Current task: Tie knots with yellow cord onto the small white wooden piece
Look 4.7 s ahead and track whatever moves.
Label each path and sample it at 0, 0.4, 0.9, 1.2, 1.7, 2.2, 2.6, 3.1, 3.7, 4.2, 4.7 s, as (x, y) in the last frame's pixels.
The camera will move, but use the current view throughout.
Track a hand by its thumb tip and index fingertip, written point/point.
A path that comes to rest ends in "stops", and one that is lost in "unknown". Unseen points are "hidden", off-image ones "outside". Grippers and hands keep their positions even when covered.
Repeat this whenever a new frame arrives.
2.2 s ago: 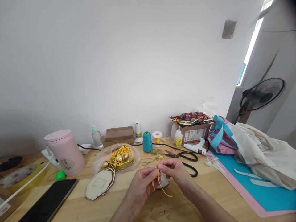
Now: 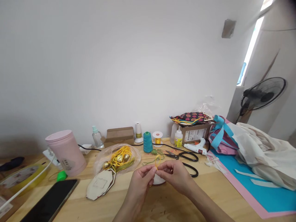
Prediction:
yellow cord: (156, 166) (156, 167) (157, 165) (157, 167) (157, 166) (158, 168) (159, 170) (160, 164) (160, 171) (162, 168) (154, 167)
left hand: (157, 167)/(159, 169) (155, 166)/(157, 168) (157, 168)/(159, 166) (159, 171)/(160, 171) (157, 169)/(157, 169) (161, 171)/(163, 168) (158, 169)/(158, 167) (160, 170)/(160, 169) (158, 169)/(159, 170) (160, 171)/(163, 179) (153, 166)/(155, 174)
right hand: (158, 170)/(157, 174) (160, 169)/(158, 174) (159, 167)/(155, 168) (160, 167)/(157, 171) (160, 166)/(157, 167) (158, 166)/(157, 170) (159, 165)/(159, 169) (157, 167)/(158, 170) (158, 167)/(158, 172) (158, 168)/(159, 174) (156, 172)/(155, 175)

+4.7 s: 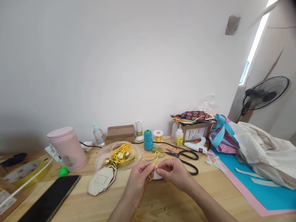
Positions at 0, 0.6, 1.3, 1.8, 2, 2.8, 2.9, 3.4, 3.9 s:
yellow cord: (155, 165) (162, 169) (161, 168) (164, 175) (165, 175) (157, 161) (156, 159) (158, 164) (159, 164)
small white wooden piece: (157, 175) (156, 172) (161, 178) (162, 179) (164, 179) (157, 177) (157, 177) (158, 178) (160, 178)
left hand: (154, 163)/(156, 171) (163, 172)/(165, 183) (160, 169)/(156, 183) (164, 176)/(161, 191) (164, 177)/(165, 189) (156, 165)/(159, 168) (156, 164)/(158, 167) (160, 167)/(164, 169) (158, 167)/(159, 177)
right hand: (156, 169)/(155, 172) (163, 163)/(162, 167) (162, 161)/(161, 163) (162, 166)/(162, 172) (161, 167)/(162, 171) (160, 164)/(158, 158) (160, 161)/(160, 153) (159, 163)/(158, 168) (160, 162)/(161, 168)

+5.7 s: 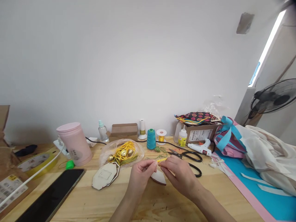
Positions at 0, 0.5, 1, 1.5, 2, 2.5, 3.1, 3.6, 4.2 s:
yellow cord: (159, 162) (160, 164) (161, 166) (157, 164) (154, 171) (159, 164) (148, 169) (164, 167) (156, 164)
left hand: (157, 162)/(157, 170) (162, 169)/(166, 173) (159, 166)/(163, 172) (155, 161)/(157, 163) (161, 167)/(166, 171) (158, 163)/(161, 165) (156, 164)/(160, 165) (162, 167)/(165, 168) (157, 164)/(159, 163)

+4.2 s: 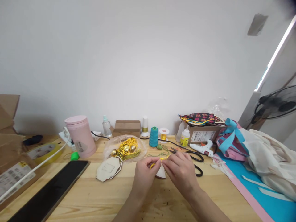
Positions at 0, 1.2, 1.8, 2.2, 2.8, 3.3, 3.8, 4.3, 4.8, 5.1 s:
yellow cord: (160, 160) (167, 164) (165, 163) (155, 168) (160, 158) (164, 160) (165, 160) (165, 159) (162, 158) (161, 157)
left hand: (160, 160)/(162, 160) (165, 165)/(169, 167) (164, 162)/(165, 164) (164, 164)/(166, 167) (158, 156)/(157, 160) (164, 161)/(164, 163) (163, 160)/(166, 162) (164, 161)/(165, 161) (161, 158)/(161, 158) (161, 159)/(161, 158)
right hand: (165, 161)/(165, 165) (166, 167)/(168, 169) (166, 158)/(167, 166) (166, 164)/(165, 168) (164, 162)/(161, 164) (166, 159)/(164, 162) (167, 158)/(165, 161) (166, 159)/(163, 162) (161, 163)/(162, 166) (164, 159)/(161, 163)

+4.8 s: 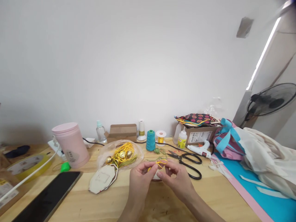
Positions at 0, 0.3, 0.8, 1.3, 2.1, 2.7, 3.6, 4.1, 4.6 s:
yellow cord: (159, 164) (158, 163) (153, 175) (170, 181) (159, 163) (158, 164) (163, 167) (157, 172) (166, 176)
left hand: (158, 165)/(158, 164) (158, 165)/(158, 164) (162, 170)/(162, 170) (169, 180)/(171, 182) (159, 164)/(158, 165) (161, 168)/(159, 164) (160, 167)/(158, 158) (162, 170)/(160, 159) (165, 175)/(162, 162)
right hand: (158, 170)/(159, 173) (161, 165)/(158, 169) (163, 167)/(162, 169) (169, 175)/(170, 180) (159, 166)/(160, 174) (162, 168)/(162, 170) (167, 167)/(165, 169) (165, 167)/(164, 171) (168, 172)/(170, 179)

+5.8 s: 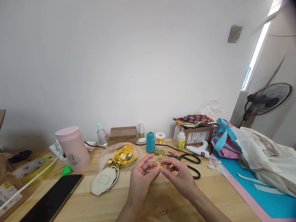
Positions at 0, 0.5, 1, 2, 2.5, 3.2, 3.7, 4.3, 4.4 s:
yellow cord: (160, 166) (162, 171) (160, 167) (159, 170) (161, 173) (160, 168) (160, 167) (159, 169) (160, 170)
small white wooden piece: hidden hidden (156, 177) (156, 185) hidden hidden (157, 184) hidden hidden
left hand: (158, 166)/(154, 154) (162, 172)/(158, 159) (158, 166)/(154, 159) (162, 169)/(163, 168) (163, 174)/(165, 174) (162, 169)/(162, 168) (161, 167)/(162, 167) (159, 170)/(158, 165) (160, 171)/(158, 166)
right hand: (161, 168)/(159, 163) (164, 167)/(164, 171) (163, 168)/(159, 168) (164, 166)/(162, 167) (164, 167)/(164, 171) (163, 169)/(164, 174) (162, 168)/(163, 174) (162, 168)/(158, 172) (162, 170)/(159, 174)

